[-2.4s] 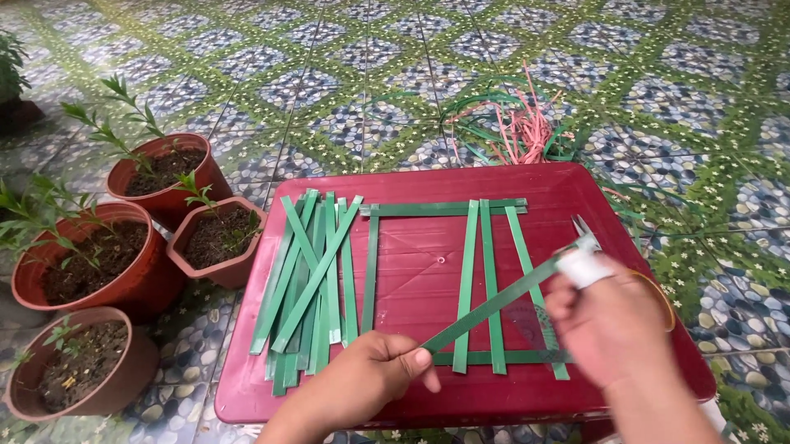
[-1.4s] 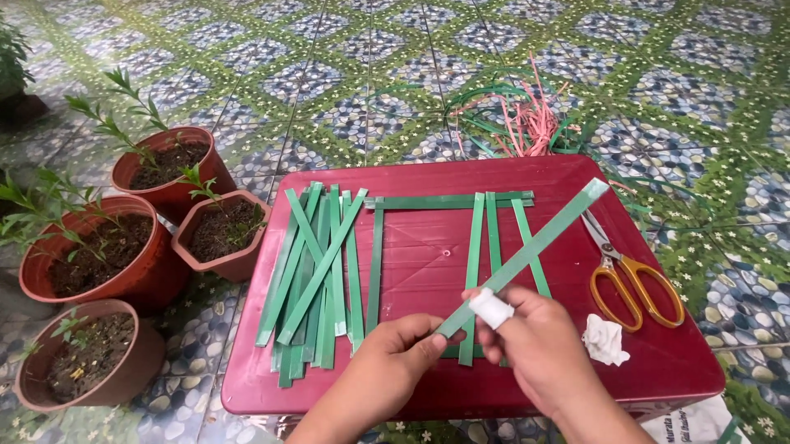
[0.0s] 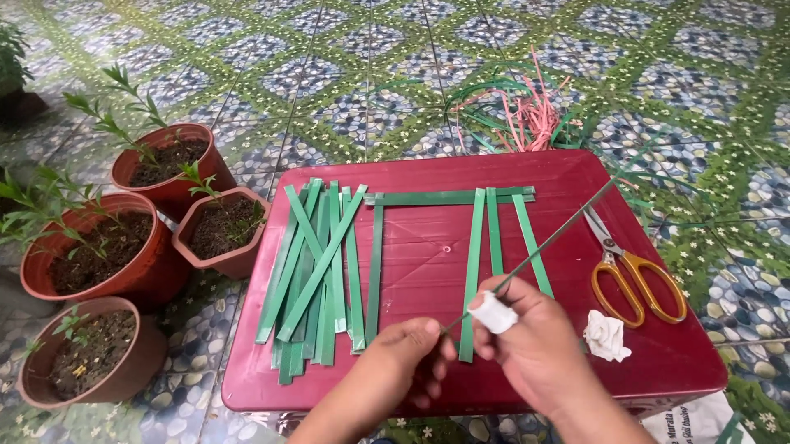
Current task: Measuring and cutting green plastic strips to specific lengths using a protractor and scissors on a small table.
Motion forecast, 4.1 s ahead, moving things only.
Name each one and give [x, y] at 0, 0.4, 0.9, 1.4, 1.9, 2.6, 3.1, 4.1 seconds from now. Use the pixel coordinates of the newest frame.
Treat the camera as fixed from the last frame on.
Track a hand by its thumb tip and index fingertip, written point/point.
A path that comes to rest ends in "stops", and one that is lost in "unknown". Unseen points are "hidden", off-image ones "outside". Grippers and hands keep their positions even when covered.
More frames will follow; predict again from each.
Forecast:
dark green plastic strip: [538, 252] [540, 266] [541, 264] [462, 263] [423, 235] [394, 241] [432, 230] [449, 222]
clear plastic protractor: [538, 309] [538, 309] [538, 309] [538, 309] [538, 309] [539, 290] [473, 307] [461, 322]
left hand: [437, 320]/[448, 357] [443, 328]/[452, 364] [443, 324]/[452, 359] [441, 312]/[451, 301] [429, 307]/[447, 298] [418, 312]/[428, 307] [440, 321]/[448, 300] [444, 329]/[450, 313]
right hand: [471, 318]/[479, 300] [522, 280]/[518, 272] [535, 269]/[525, 256] [468, 332]/[498, 359] [451, 365]/[468, 363] [557, 306]/[549, 298] [471, 306]/[463, 296] [455, 326]/[448, 305]

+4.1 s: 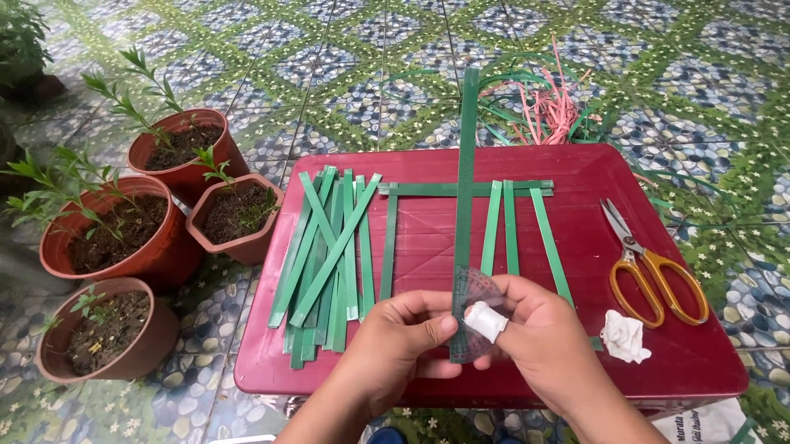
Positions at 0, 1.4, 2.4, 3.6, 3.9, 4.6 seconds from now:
dark green plastic strip: [465, 212] [447, 228] [428, 226] [413, 231] [435, 235] [498, 251]
clear plastic protractor: [476, 313] [471, 326] [456, 329] [448, 333] [478, 306] [499, 287]
left hand: [457, 321]/[463, 304] [442, 303]/[448, 294] [429, 298]/[440, 298] [418, 304]/[438, 298] [422, 305]/[442, 302] [455, 333]/[463, 351]
right hand: [468, 318]/[461, 297] [458, 324]/[450, 318] [453, 335]/[446, 331] [445, 338]/[445, 343] [475, 307]/[475, 301] [490, 284]/[491, 275]

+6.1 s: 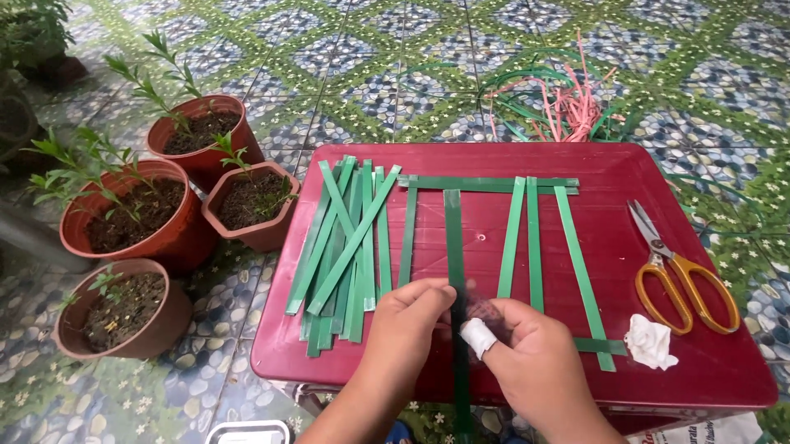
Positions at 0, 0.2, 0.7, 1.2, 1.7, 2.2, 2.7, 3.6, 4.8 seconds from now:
dark green plastic strip: [458, 314] [456, 316] [448, 315] [484, 324] [487, 332] [486, 332] [481, 330] [434, 267] [561, 255]
clear plastic protractor: [480, 321] [479, 324] [474, 327] [543, 274] [531, 282] [530, 284] [566, 268] [641, 283] [641, 283]
left hand: [450, 291]/[461, 301] [449, 294]/[457, 309] [441, 295]/[457, 303] [476, 330]/[464, 361] [476, 334]/[474, 359] [479, 334]/[480, 356] [477, 327]/[482, 350] [417, 249]/[433, 257] [419, 264]/[423, 256]
right hand: [467, 328]/[459, 318] [468, 330]/[460, 320] [461, 334]/[456, 325] [534, 286]/[537, 259] [519, 281]/[516, 271] [516, 283]/[515, 281] [556, 270]/[556, 247] [497, 349]/[487, 323] [584, 271]/[586, 245]

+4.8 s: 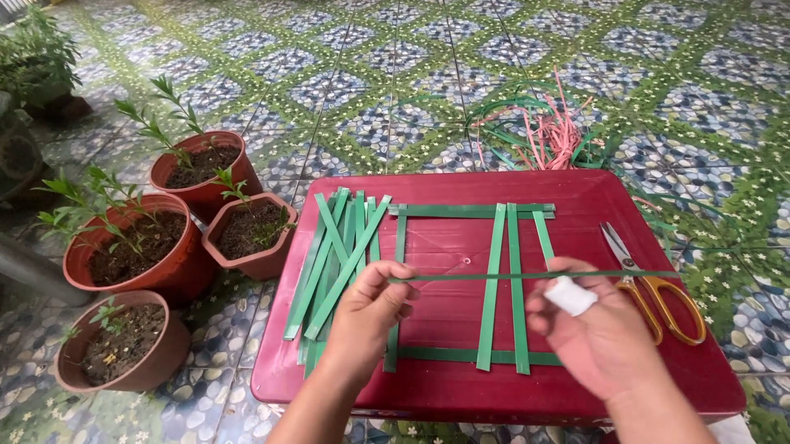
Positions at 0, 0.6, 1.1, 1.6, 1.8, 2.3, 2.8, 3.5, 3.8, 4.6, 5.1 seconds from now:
dark green plastic strip: [531, 275] [565, 330] [566, 354] [540, 340] [545, 315] [554, 303] [536, 305] [487, 284] [552, 321] [541, 344] [540, 334]
left hand: [406, 287]/[409, 279] [451, 321]/[460, 315] [450, 327]/[462, 326] [449, 341]/[460, 340] [437, 313]/[444, 306] [433, 310]/[438, 299] [420, 304]/[425, 297] [380, 284]/[374, 278] [443, 322]/[445, 315] [457, 338]/[463, 334] [462, 347]/[468, 336]
right hand: [554, 289]/[554, 265] [481, 332]/[482, 315] [478, 345]/[476, 331] [481, 353]/[479, 346] [499, 319]/[495, 311] [513, 314]/[506, 299] [509, 318]/[502, 299] [534, 306]/[531, 277] [484, 332]/[486, 313] [478, 349]/[475, 336] [489, 349]/[485, 342]

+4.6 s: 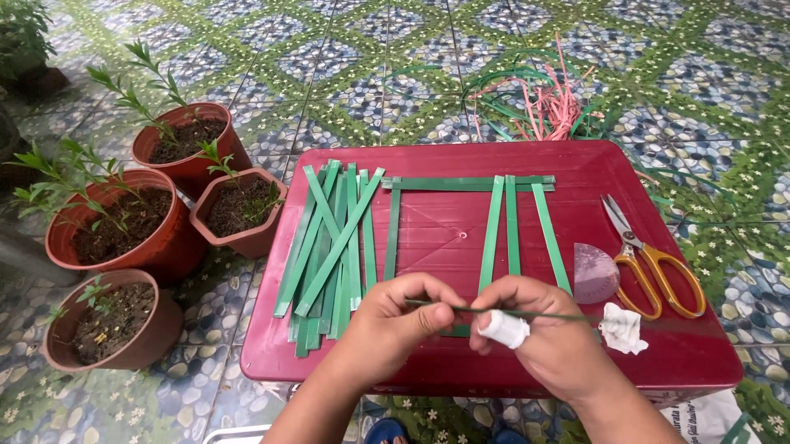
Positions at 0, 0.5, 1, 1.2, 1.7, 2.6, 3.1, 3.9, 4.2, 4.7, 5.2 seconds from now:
dark green plastic strip: [543, 316] [543, 306] [542, 279] [533, 276] [499, 265] [436, 245] [448, 292] [339, 279] [346, 281] [336, 280] [356, 278]
left hand: [455, 311]/[460, 307] [460, 321]/[466, 309] [423, 281]/[421, 274] [413, 275]/[409, 268] [383, 260]/[376, 249] [324, 237]/[310, 230] [453, 298]/[451, 289] [460, 322]/[459, 323] [457, 327]/[458, 325] [447, 309]/[447, 300] [451, 313]/[455, 312]
right hand: [476, 322]/[473, 309] [488, 322]/[483, 315] [498, 292]/[496, 276] [501, 291]/[501, 271] [514, 282]/[516, 262] [536, 280]/[537, 253] [476, 304]/[479, 289] [463, 338]/[466, 326] [459, 346]/[462, 331] [470, 322]/[468, 312] [461, 332]/[467, 322]

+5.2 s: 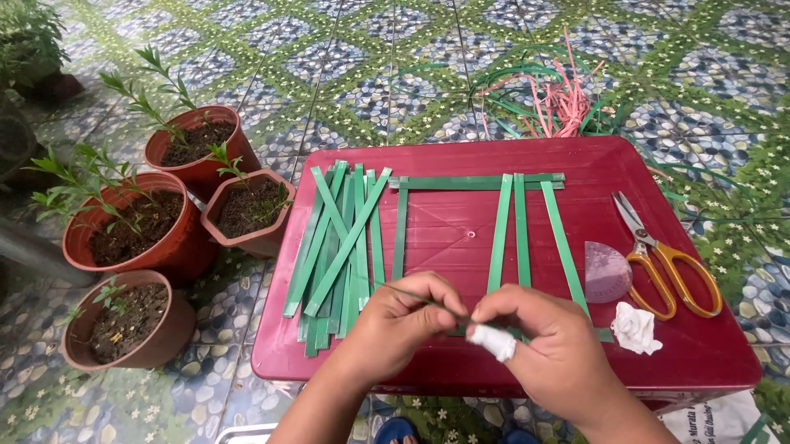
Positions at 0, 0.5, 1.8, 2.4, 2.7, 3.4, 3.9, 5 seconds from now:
dark green plastic strip: [364, 279] [401, 280] [550, 247] [534, 255] stops
clear plastic protractor: [606, 271] [606, 271] [606, 271] [606, 271] [606, 271] [606, 271] [604, 257] [601, 246]
light green plastic strip: [349, 242] [349, 242] [349, 242] [349, 239] [389, 217] [552, 237] [508, 218] [558, 248]
left hand: [459, 314]/[463, 313] [452, 299]/[452, 298] [365, 264]/[348, 252] [324, 276]/[329, 274] [365, 255]/[376, 247] [479, 330]/[480, 323] [446, 291]/[472, 305] [450, 310]/[469, 335]
right hand: [470, 333]/[476, 323] [474, 323]/[481, 316] [563, 310]/[585, 321] [580, 274]/[574, 297] [586, 277]/[558, 274] [515, 294]/[489, 281] [589, 271]/[623, 247] [611, 238]/[603, 230]

